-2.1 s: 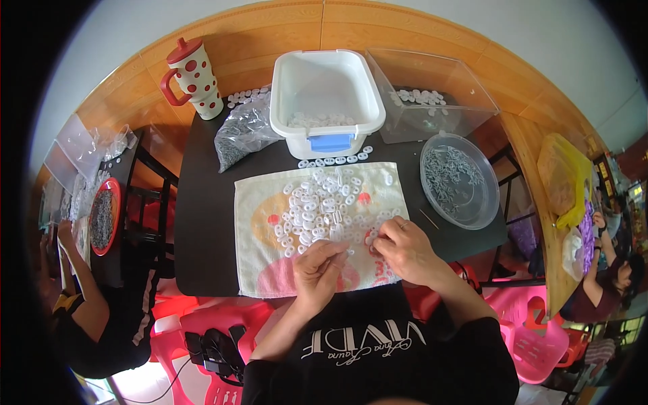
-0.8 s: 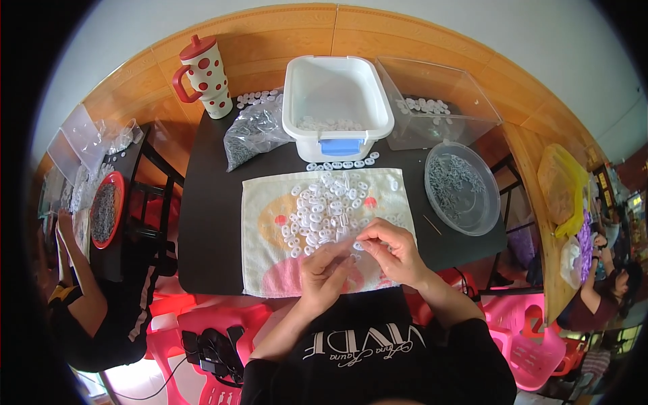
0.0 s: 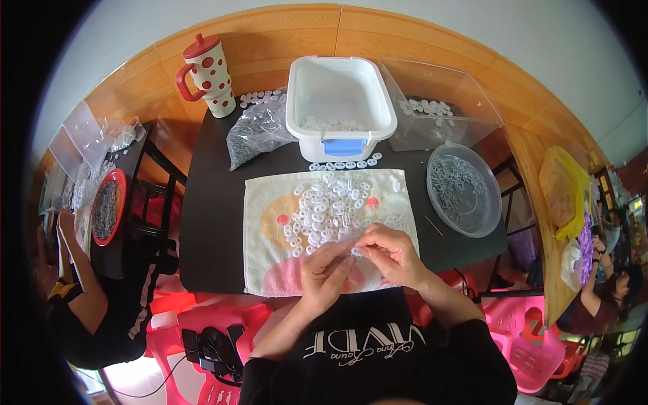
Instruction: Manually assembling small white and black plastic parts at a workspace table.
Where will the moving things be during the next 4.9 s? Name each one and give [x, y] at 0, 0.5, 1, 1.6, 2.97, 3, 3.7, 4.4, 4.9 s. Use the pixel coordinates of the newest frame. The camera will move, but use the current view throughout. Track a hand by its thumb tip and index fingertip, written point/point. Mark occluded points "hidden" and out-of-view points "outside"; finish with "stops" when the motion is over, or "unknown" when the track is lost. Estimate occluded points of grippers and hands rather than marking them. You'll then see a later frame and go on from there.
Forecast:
cream patterned towel: [329, 234] [329, 234] [329, 234] [329, 234] [332, 235] [330, 235] [332, 235] [328, 234] [329, 212]
left hand: [350, 262]/[351, 242] [353, 263]/[360, 243] [345, 269]/[359, 251] [342, 267]/[362, 245] [257, 218]/[259, 202] [254, 207]/[255, 191] [269, 180]/[267, 172] [280, 299]/[280, 286] [258, 258]/[256, 253]
right hand: [363, 250]/[359, 246] [370, 254]/[365, 253] [367, 277]/[365, 266] [367, 282]/[368, 275] [408, 179]/[402, 172] [406, 179]/[400, 172] [381, 173]/[379, 169] [419, 277]/[419, 270] [422, 229]/[427, 225]

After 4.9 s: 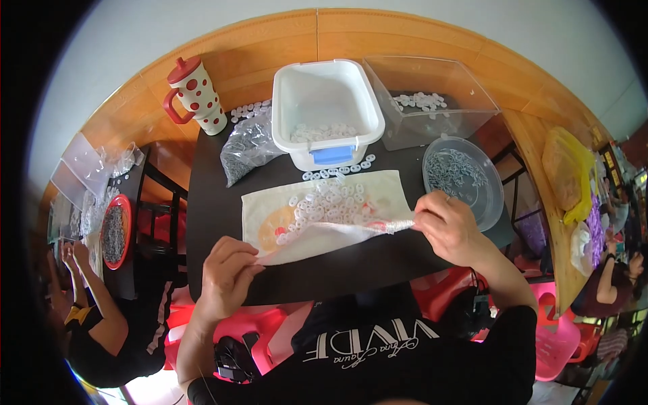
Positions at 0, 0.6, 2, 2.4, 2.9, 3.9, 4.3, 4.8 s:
cream patterned towel: [326, 219] [331, 235] stops
left hand: [260, 271]/[257, 266] [292, 272]/[292, 245] [359, 261]/[360, 259] [357, 263]/[359, 261] [358, 262]/[360, 253] [361, 262]/[364, 252] [360, 262]/[363, 252] [360, 262]/[360, 247]
right hand: [419, 229]/[423, 226] [404, 245]/[400, 241] [453, 199]/[452, 194] [463, 196]/[460, 192] [466, 188]/[460, 184] [396, 244]/[392, 237] [384, 243]/[384, 240] [370, 247]/[369, 244]

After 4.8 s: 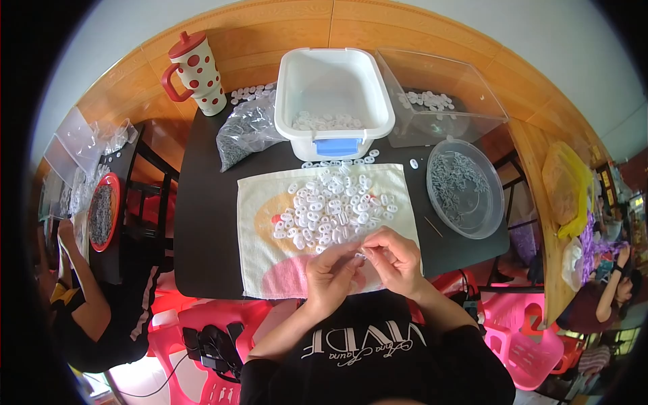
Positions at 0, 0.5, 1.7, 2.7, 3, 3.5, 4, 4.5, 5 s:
white oval plastic cap: hidden hidden hidden hidden [368, 239] [363, 243] [359, 251] [361, 252] hidden
right hand: [368, 247]/[367, 243] [365, 254]/[363, 255] [386, 223]/[378, 217] [399, 236]/[398, 232] [372, 240]/[375, 235] [369, 245]/[366, 240] [367, 250]/[364, 247] [374, 252]/[368, 247] [369, 266]/[366, 262]

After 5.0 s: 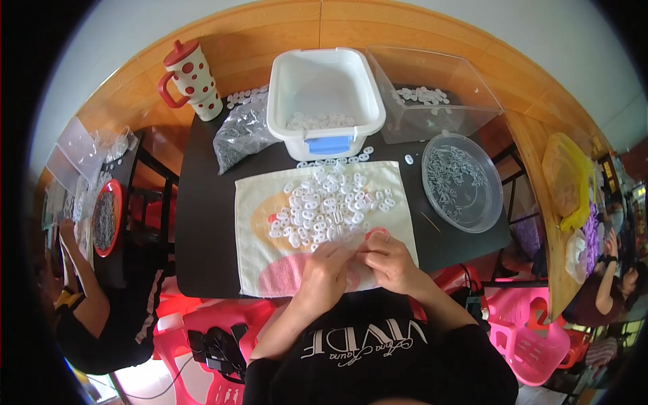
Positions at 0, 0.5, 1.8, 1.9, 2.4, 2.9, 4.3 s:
left hand: [344, 263]/[353, 253] [342, 269]/[352, 261] [352, 266]/[356, 253] [352, 267]/[356, 254] [351, 267]/[355, 255] [357, 267]/[361, 255] [349, 243]/[354, 243]
right hand: [365, 263]/[362, 260] [367, 277]/[364, 271] [386, 198]/[379, 192] [377, 215]/[366, 205] [396, 226]/[387, 220] [386, 233]/[382, 227] [373, 248]/[366, 238]

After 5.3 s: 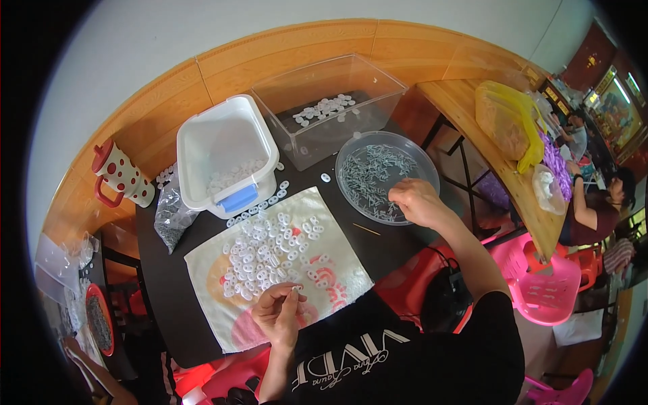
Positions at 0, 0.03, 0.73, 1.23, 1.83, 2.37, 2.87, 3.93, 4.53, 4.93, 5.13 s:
white oval plastic cap: hidden hidden hidden hidden hidden hidden hidden hidden hidden [319, 273] [305, 272]
small gray metal spring: hidden hidden hidden [402, 181] [401, 177] [357, 223] [297, 282] hidden hidden hidden hidden
left hand: [290, 292]/[291, 292] [291, 292]/[291, 292] [294, 292]/[293, 290] [296, 291]/[296, 290] [297, 292]/[297, 291] [299, 289]/[288, 276] [298, 292]/[282, 274] [295, 292]/[283, 280] [296, 291]/[285, 276] stops
right hand: [400, 200]/[398, 201] [400, 200]/[398, 201] [395, 201]/[389, 198] [394, 186]/[395, 186] [398, 181]/[396, 178] [390, 187]/[380, 185] [304, 281]/[298, 279] [315, 271]/[305, 263] [333, 281]/[324, 276] [329, 272]/[322, 270] [314, 268]/[306, 265]

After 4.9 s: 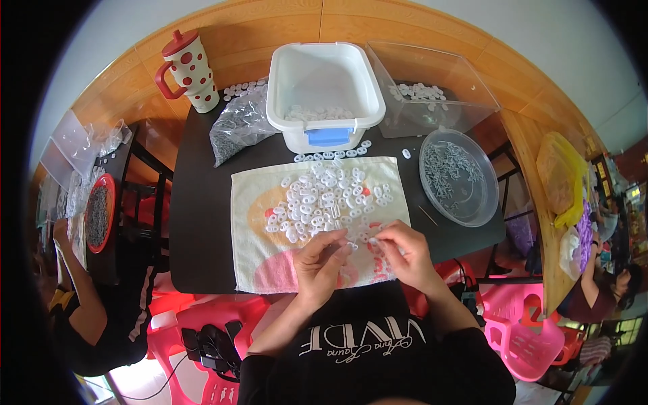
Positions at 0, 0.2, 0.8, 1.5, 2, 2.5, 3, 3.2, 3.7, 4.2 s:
white oval plastic cap: [373, 240] [364, 234] [357, 235] [357, 236] [358, 235] [355, 238] [352, 241] [353, 243] [357, 243] hidden
left hand: [346, 251]/[343, 231] [347, 253]/[346, 232] [348, 253]/[345, 232] [347, 253]/[345, 232] [346, 253]/[344, 233] [346, 253]/[344, 232] [345, 250]/[343, 232] [347, 250]/[345, 233] [348, 250]/[353, 236] [339, 253]/[346, 245]
right hand: [382, 243]/[378, 239] [374, 233]/[369, 227] [365, 233]/[360, 229] [365, 235]/[360, 230] [365, 235]/[361, 231] [362, 237]/[360, 232] [360, 243]/[356, 238] [362, 244]/[358, 238] [364, 247]/[359, 236] [360, 254]/[356, 250]

